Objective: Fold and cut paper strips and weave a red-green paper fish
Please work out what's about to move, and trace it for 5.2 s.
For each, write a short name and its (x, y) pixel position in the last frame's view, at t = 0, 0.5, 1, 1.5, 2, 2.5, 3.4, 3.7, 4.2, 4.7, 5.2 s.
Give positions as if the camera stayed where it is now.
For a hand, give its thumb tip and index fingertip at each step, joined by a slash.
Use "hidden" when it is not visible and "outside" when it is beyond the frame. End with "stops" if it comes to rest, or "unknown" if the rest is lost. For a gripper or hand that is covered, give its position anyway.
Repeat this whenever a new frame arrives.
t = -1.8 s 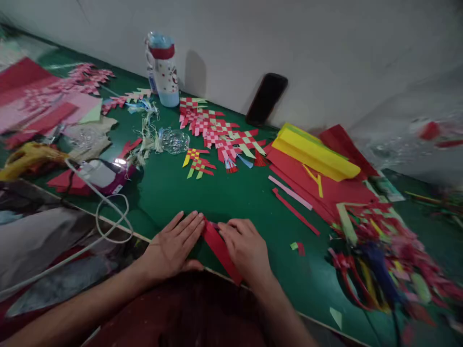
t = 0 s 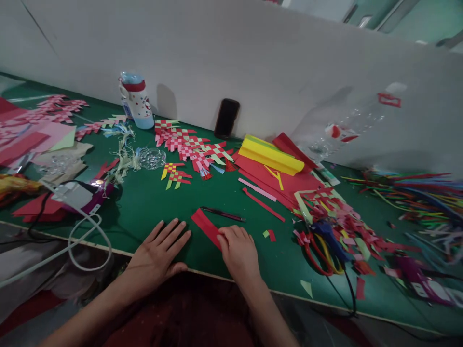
left hand: (185, 263)/(191, 235) (204, 260)/(210, 237) (200, 224)/(210, 215) (201, 228)/(206, 223) (200, 228)/(204, 230) (194, 225)/(194, 229) (189, 222)/(198, 226) (188, 223)/(197, 225) (192, 226)/(201, 224) stops
right hand: (221, 234)/(219, 234) (270, 198)/(267, 198) (277, 212)/(273, 204) (231, 244)/(228, 232) (218, 241)/(221, 230) (218, 241)/(217, 242) (228, 250)/(218, 245) stops

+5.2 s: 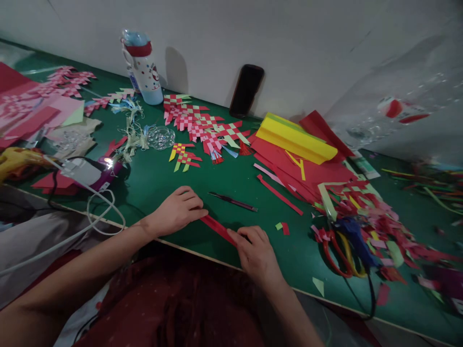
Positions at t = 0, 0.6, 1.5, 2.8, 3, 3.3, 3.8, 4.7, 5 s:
red paper strip: (217, 227) (217, 227) (227, 211) (219, 231) (218, 230) stops
left hand: (201, 213)/(208, 213) (212, 217)/(205, 215) (211, 203)/(211, 183) (202, 229)/(203, 230) (200, 226)/(197, 226) (200, 223)/(194, 224) (196, 217)/(192, 220) (195, 219)/(194, 222) (194, 223)/(193, 224)
right hand: (238, 239)/(226, 230) (231, 233)/(228, 233) (240, 225)/(237, 224) (230, 241)/(226, 239) (232, 239)/(228, 240) (233, 235)/(232, 241) (233, 234)/(235, 242) (234, 238)/(235, 243) (235, 239)/(236, 243)

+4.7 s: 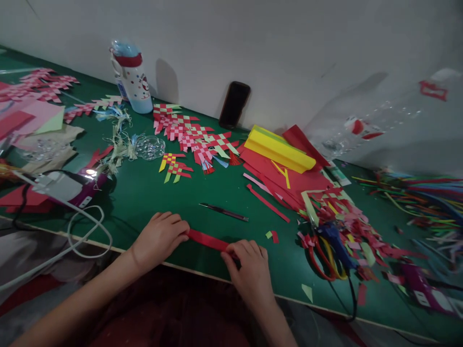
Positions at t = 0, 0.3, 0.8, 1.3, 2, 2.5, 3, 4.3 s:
red paper strip: (208, 241) (208, 241) (210, 241) (208, 240) (208, 236) (210, 236) (209, 234) (221, 239)
left hand: (187, 232)/(186, 235) (186, 236)/(185, 237) (190, 232)/(185, 234) (187, 229)/(180, 233) (187, 225)/(180, 229) (195, 236)/(193, 232) (198, 225)/(192, 229) (209, 244)/(219, 237)
right hand: (227, 250)/(228, 255) (228, 251)/(229, 254) (229, 247)/(231, 254) (229, 247)/(232, 254) (232, 242)/(234, 251) (230, 242)/(234, 249) (229, 237)/(233, 246) (232, 236)/(233, 237)

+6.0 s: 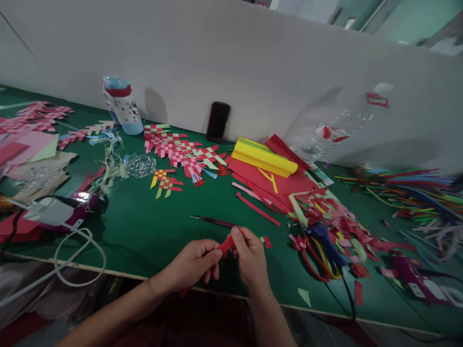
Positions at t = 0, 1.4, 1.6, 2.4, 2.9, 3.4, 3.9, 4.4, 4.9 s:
red paper strip: (213, 258) (225, 252) (224, 247) (203, 242) (196, 241) (191, 241) (194, 233) (190, 223) (186, 221)
left hand: (226, 249)/(221, 263) (214, 258)/(207, 273) (206, 255)/(201, 270) (204, 231)/(201, 240) (193, 216)/(193, 226) (179, 207)/(181, 213) (202, 240)/(197, 238) (202, 238)/(197, 235) (199, 232)/(195, 231)
right hand: (233, 228)/(231, 243) (249, 227)/(250, 239) (252, 228)/(248, 233) (202, 248)/(201, 254) (194, 256)/(199, 271) (194, 257)/(194, 269) (198, 249)/(196, 260) (199, 249)/(198, 258) (203, 249)/(201, 258)

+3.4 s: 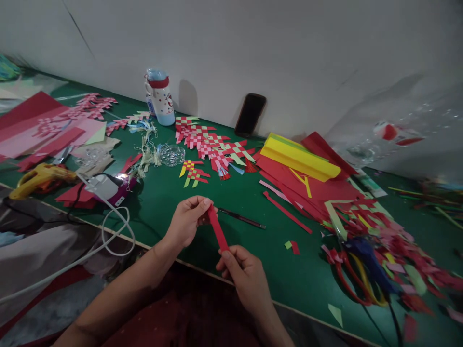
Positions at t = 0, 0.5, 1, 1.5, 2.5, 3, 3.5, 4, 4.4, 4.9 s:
red paper strip: (219, 233) (223, 226) (219, 216) (215, 213) (232, 224) (221, 260) (227, 253) (224, 261) (221, 262) (243, 245)
left hand: (211, 198)/(211, 205) (232, 234)/(225, 232) (232, 232)/(225, 228) (228, 226)/(223, 224) (197, 191)/(203, 200) (243, 247)/(236, 254) (245, 243)/(235, 253) (245, 241)/(237, 255) (246, 241)/(238, 254) (241, 246)/(233, 260)
right hand: (222, 249)/(219, 260) (225, 242)/(221, 252) (226, 242)/(223, 251) (230, 243)/(227, 252) (262, 250)/(257, 248) (269, 232)/(265, 218) (251, 231)/(247, 239) (247, 231)/(245, 242) (244, 230)/(244, 241) (269, 219)/(270, 232)

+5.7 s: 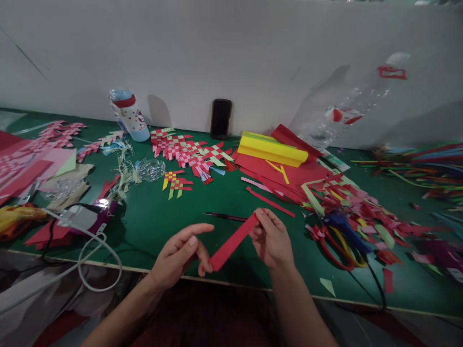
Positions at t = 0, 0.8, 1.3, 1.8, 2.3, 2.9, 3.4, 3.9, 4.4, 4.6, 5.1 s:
red paper strip: (234, 241) (207, 213) (206, 226) (220, 244) (222, 233) (194, 217) (192, 212) (182, 212) (186, 211) stops
scissors with red and yellow handles: (330, 234) (330, 234) (330, 234) (330, 234) (330, 234) (328, 231) (328, 236) (255, 259) (245, 260) stops
left hand: (200, 235)/(214, 226) (215, 219)/(214, 227) (187, 197)/(191, 200) (205, 249)/(210, 234) (226, 251)/(219, 258) (215, 229)/(213, 232) (212, 226)/(208, 224) (213, 226)/(208, 221) (214, 230)/(209, 221) (214, 230)/(208, 216) (215, 231)/(209, 217)
right hand: (256, 208)/(260, 218) (217, 238)/(216, 249) (220, 247)/(219, 258) (258, 230)/(241, 224) (306, 221)/(300, 209) (330, 240)/(333, 233) (329, 243)/(330, 229) (249, 272)/(249, 243) (238, 273)/(236, 243) stops

